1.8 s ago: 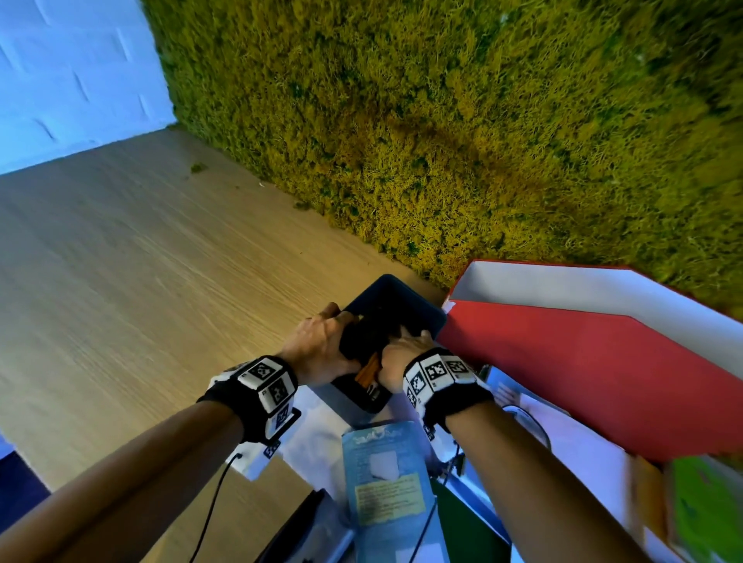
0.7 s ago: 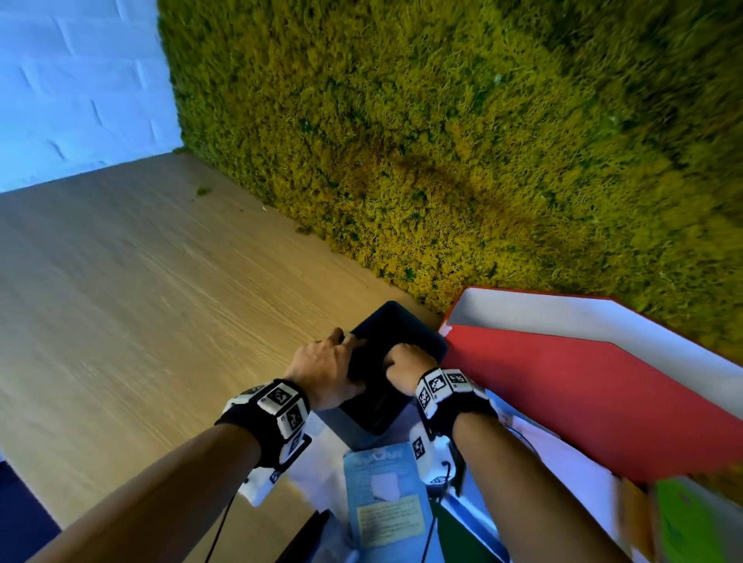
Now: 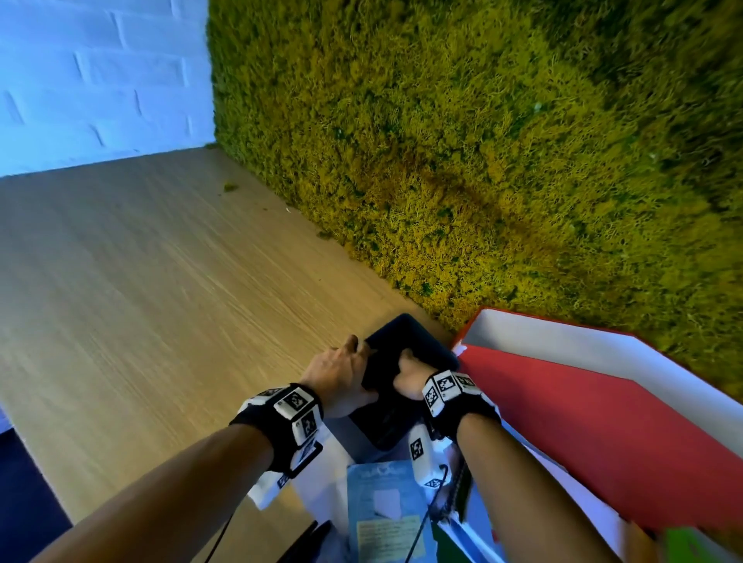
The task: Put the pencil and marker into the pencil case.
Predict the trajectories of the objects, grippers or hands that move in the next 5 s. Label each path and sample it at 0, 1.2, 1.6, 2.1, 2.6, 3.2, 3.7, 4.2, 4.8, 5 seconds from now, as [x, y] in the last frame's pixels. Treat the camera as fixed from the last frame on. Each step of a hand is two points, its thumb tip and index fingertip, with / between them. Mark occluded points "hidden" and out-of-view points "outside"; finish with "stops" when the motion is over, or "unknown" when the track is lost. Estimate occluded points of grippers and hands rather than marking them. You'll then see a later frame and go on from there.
rolls of tape: hidden hidden [498, 417] [498, 417] [498, 417] [498, 417] [498, 417] outside outside [562, 543]
left hand: [379, 392]/[368, 347] [379, 386]/[361, 351] [379, 386]/[363, 347] [386, 379]/[383, 349] [386, 385]/[390, 343] [457, 402]/[450, 390] [531, 518]/[539, 490] outside outside [567, 527]/[555, 503]
right hand: [402, 376]/[410, 353] [393, 410]/[384, 382] [395, 409]/[388, 400] [395, 408]/[398, 405] [413, 384]/[400, 376] [497, 453]/[485, 440] [548, 555]/[539, 528] outside outside outside/[588, 546]

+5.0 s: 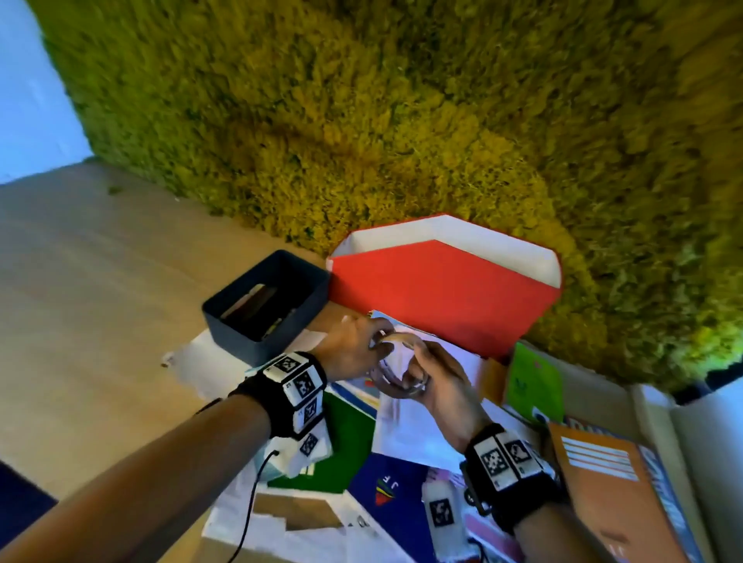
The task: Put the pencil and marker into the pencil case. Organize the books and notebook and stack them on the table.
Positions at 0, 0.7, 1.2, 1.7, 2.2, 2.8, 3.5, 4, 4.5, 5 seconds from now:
rolls of tape: [401, 363] [291, 266] [290, 272] stops
orange spiral notebook: [615, 497] [615, 497] [615, 497] [615, 497] [615, 497] [615, 497] [602, 502] [633, 487] [626, 488] [617, 488]
dark Tulsa paperback with yellow book: hidden hidden hidden hidden hidden hidden [555, 562] [585, 529] [544, 355] [558, 330]
left hand: [391, 344]/[391, 338] [273, 258]/[275, 244] [271, 280]/[282, 261] [258, 265]/[273, 254] [330, 294]/[323, 294] [461, 418]/[443, 394] [585, 557]/[544, 542] [617, 533]/[576, 464] [543, 379]/[516, 367] [557, 367]/[532, 360]
right hand: [411, 345]/[394, 345] [298, 270]/[298, 246] [304, 289]/[299, 268] [315, 280]/[310, 264] [358, 344]/[350, 335] [533, 469]/[548, 448] [632, 547]/[662, 556] [635, 558]/outside unknown

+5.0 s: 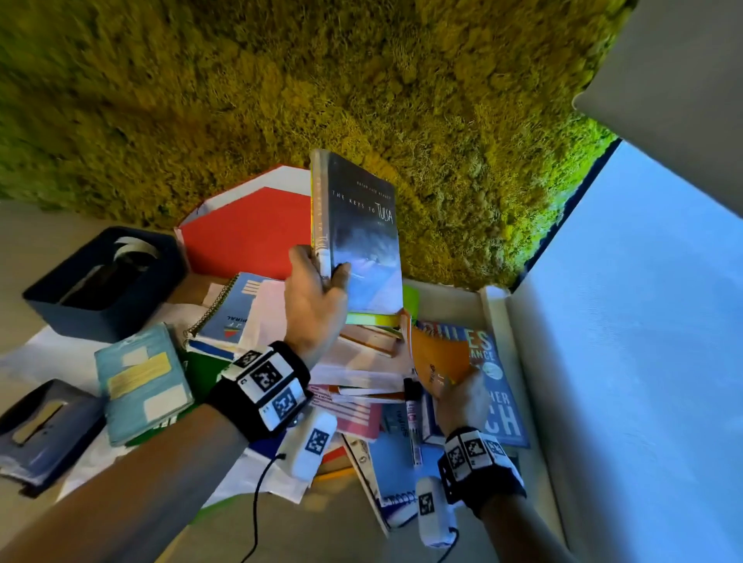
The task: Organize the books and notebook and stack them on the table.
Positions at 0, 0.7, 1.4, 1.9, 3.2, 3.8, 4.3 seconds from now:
orange spiral notebook: [439, 358] [298, 378] stops
dark Tulsa paperback with yellow book: [360, 238] [364, 340] [369, 334] [354, 331] stops
blue Rules of Vengeance book: [482, 383] [471, 387] [478, 364] [543, 301] [542, 333] [551, 329] [458, 297]
marker pen: [413, 424] [413, 424] [413, 424] [413, 424] [413, 424] [462, 458] [408, 314]
light blue spiral notebook: [401, 459] [401, 459] [401, 459] [439, 446] [433, 478] [439, 451] [439, 451]
left hand: [344, 262]/[324, 260] [342, 339]/[326, 343] [374, 336]/[358, 315] [461, 425]/[437, 367] [484, 437]/[462, 399] [453, 472]/[430, 436] [412, 324]/[398, 326]
right hand: [431, 384]/[457, 383] [473, 414]/[503, 430] [493, 366]/[505, 382] [572, 330]/[607, 346] [550, 358]/[584, 368] [558, 355]/[594, 364] [473, 310]/[500, 322]

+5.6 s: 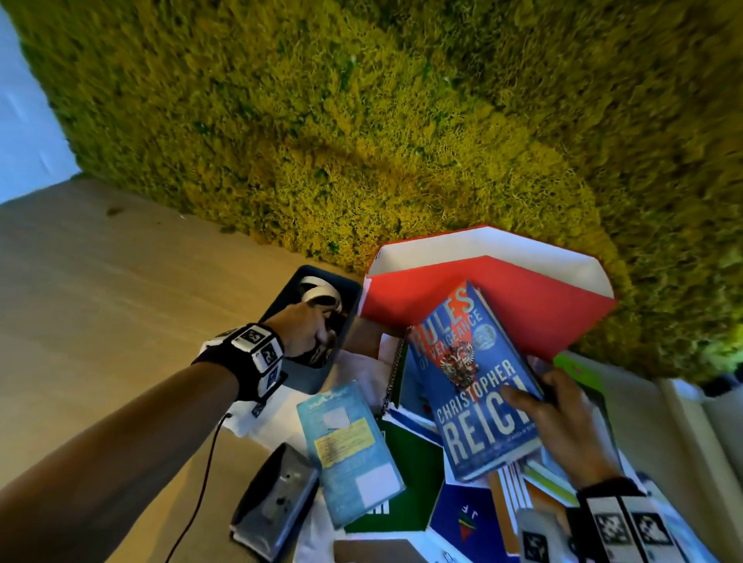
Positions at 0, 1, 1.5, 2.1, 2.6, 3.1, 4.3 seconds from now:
blue Rules of Vengeance book: [474, 378] outside outside outside outside outside outside
light blue spiral notebook: outside outside outside outside outside [619, 418] [625, 422]
left hand: [311, 335]/[326, 344] [673, 554]/[666, 558] outside/[648, 534] outside/[676, 527] [732, 431]/[733, 434] [600, 396]/[572, 387] [619, 365]/[602, 369]
right hand: [501, 386]/[516, 374] outside outside outside outside outside outside

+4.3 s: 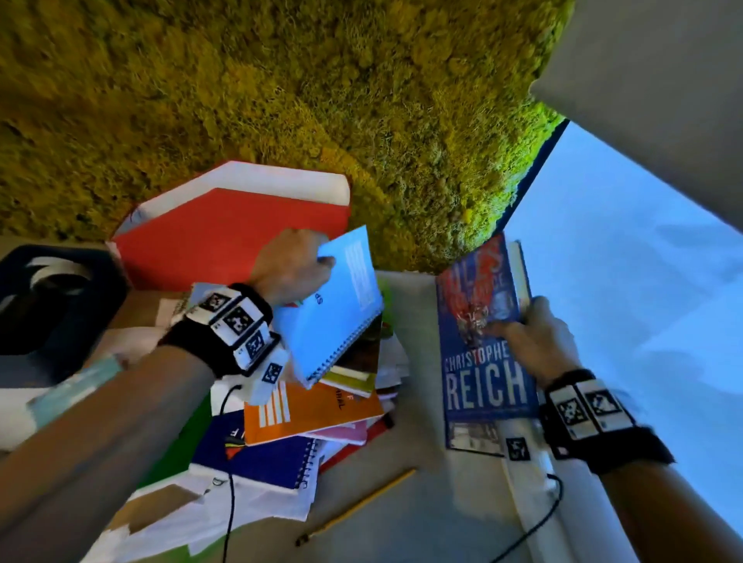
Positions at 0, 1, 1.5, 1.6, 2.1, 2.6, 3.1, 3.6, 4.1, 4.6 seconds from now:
blue Rules of Vengeance book: [484, 337] [497, 313] [472, 326] [471, 337] [473, 317] [426, 317] [408, 304] stops
light blue spiral notebook: [331, 304] [319, 318] stops
white and purple Minding book: [474, 436] [487, 403] [493, 313] [494, 299] [453, 342] [425, 372] hidden hidden hidden hidden
yellow pencil: [358, 506] [443, 377] hidden hidden hidden [355, 286] [356, 283] [206, 273] outside outside
left hand: [328, 259]/[315, 266] [407, 361]/[411, 363] [425, 240]/[450, 277] [437, 252]/[445, 293] [401, 275]/[387, 287] [374, 319]/[341, 296] [363, 310]/[349, 311] [232, 243]/[248, 257] outside/[7, 268] outside/[14, 302]
right hand: [486, 325]/[520, 323] [500, 326]/[531, 308] [475, 357]/[506, 338] [470, 361]/[511, 341] [475, 313]/[508, 292] [437, 308]/[444, 312] [387, 279]/[389, 270] [228, 293]/[226, 294] [46, 302]/[58, 293] [53, 309]/[64, 307]

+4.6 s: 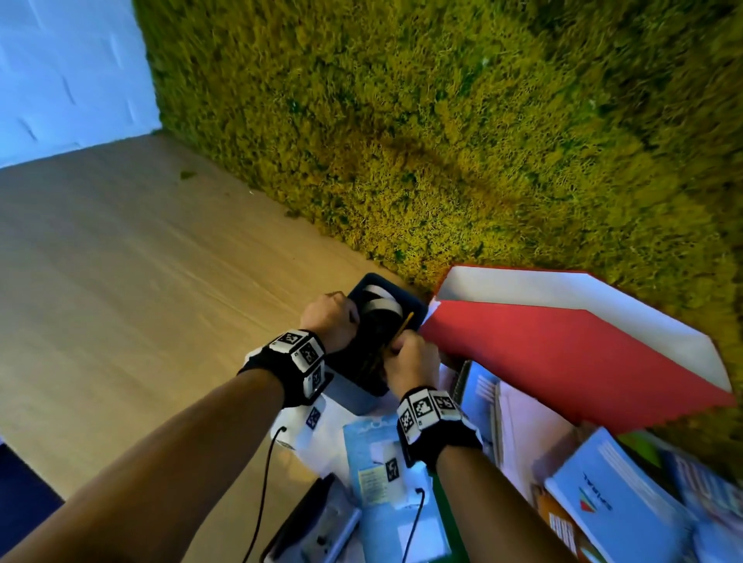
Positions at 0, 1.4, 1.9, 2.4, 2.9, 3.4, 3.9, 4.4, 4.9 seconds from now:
dark Tulsa paperback with yellow book: hidden outside [670, 525] outside outside outside outside outside outside
light blue spiral notebook: [618, 499] [608, 491] [531, 442] [513, 435] stops
green notebook with small orange notepad: [639, 447] [639, 447] [639, 447] [639, 447] [639, 447] [639, 447] [639, 447] [702, 492] [691, 525]
left hand: [353, 323]/[359, 325] [612, 497]/[576, 470] [553, 465]/[511, 424] outside outside/[706, 547] outside/[713, 552] [665, 523]/[583, 453] [723, 518]/[708, 501] outside/[658, 509]
right hand: [389, 351]/[391, 348] [680, 554]/outside outside/[723, 557] outside outside outside outside outside/[742, 562] [693, 561]/[742, 529]

